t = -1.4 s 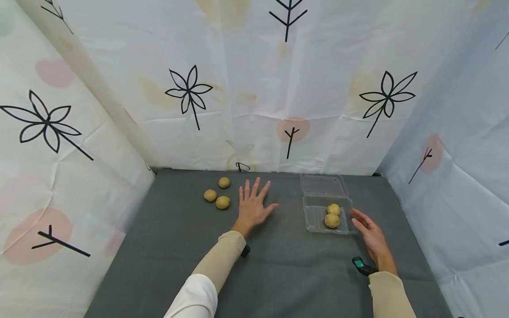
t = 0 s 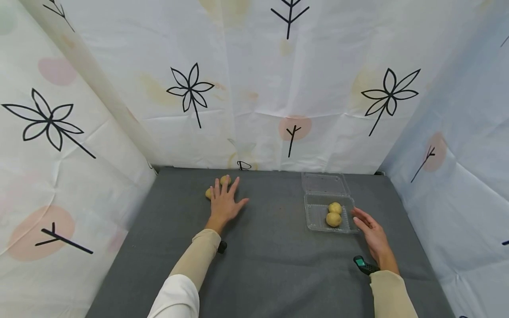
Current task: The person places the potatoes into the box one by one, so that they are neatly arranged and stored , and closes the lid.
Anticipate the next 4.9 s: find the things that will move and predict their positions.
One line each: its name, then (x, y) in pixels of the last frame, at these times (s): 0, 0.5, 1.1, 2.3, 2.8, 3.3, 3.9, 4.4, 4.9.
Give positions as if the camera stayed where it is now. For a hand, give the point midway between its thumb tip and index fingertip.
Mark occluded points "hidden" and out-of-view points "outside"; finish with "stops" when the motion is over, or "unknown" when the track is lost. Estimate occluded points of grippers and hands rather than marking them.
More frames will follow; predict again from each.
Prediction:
yellow potato: (224, 201) (224, 201) (224, 201) (226, 200) (226, 200) (225, 199) (226, 195) (229, 191) (232, 185)
left hand: (242, 189) (236, 189) (231, 191) (227, 197) (227, 199) (227, 197) (228, 193) (230, 189) (234, 183)

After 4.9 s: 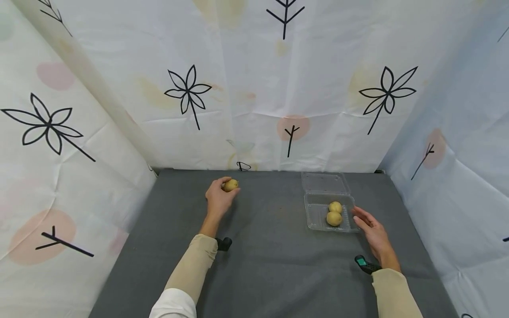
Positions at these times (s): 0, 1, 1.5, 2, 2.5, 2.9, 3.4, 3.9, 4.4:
yellow potato: (231, 185) (254, 179) (264, 179) (273, 176) (288, 179) (297, 182) (309, 188) (315, 190) (319, 195)
left hand: (233, 184) (257, 179) (267, 179) (276, 176) (291, 179) (299, 182) (312, 189) (319, 191) (323, 195)

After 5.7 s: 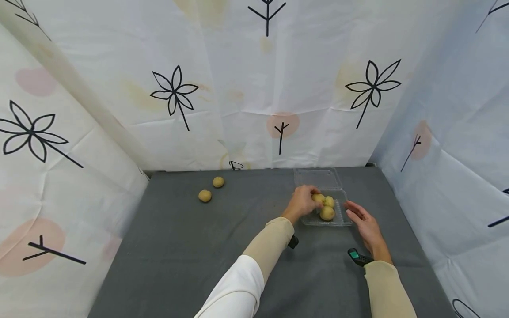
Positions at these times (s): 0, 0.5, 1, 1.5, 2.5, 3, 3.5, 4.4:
left hand: (322, 200) (320, 199) (322, 192) (319, 189) (295, 186) (288, 187) (277, 187) (259, 188)

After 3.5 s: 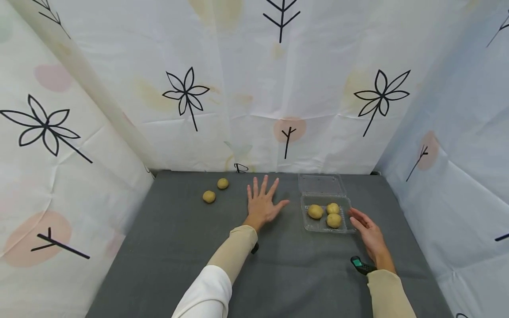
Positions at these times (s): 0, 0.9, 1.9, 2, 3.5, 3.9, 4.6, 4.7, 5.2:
left hand: (282, 190) (265, 191) unknown

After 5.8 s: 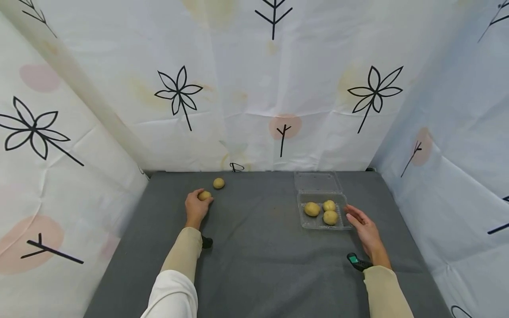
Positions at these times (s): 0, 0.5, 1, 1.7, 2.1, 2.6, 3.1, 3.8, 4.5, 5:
yellow potato: (204, 196) (203, 195) (205, 191) (210, 183) (217, 178) (229, 175) (241, 176) (257, 179) (277, 183) (286, 186)
left hand: (205, 194) (204, 193) (206, 190) (211, 181) (219, 177) (231, 174) (243, 176) (259, 179) (278, 185) (289, 187)

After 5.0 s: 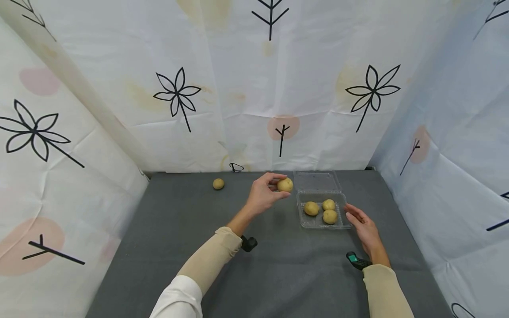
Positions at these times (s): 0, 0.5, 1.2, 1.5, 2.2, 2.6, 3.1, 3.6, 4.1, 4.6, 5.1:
yellow potato: (285, 185) (294, 187) (307, 191) (313, 193) (319, 201) (316, 204) (316, 209) (317, 212) (317, 214) stops
left hand: (288, 187) (297, 189) (311, 193) (316, 195) (324, 203) (320, 205) (321, 211) (322, 214) (322, 214) (320, 211) (318, 206)

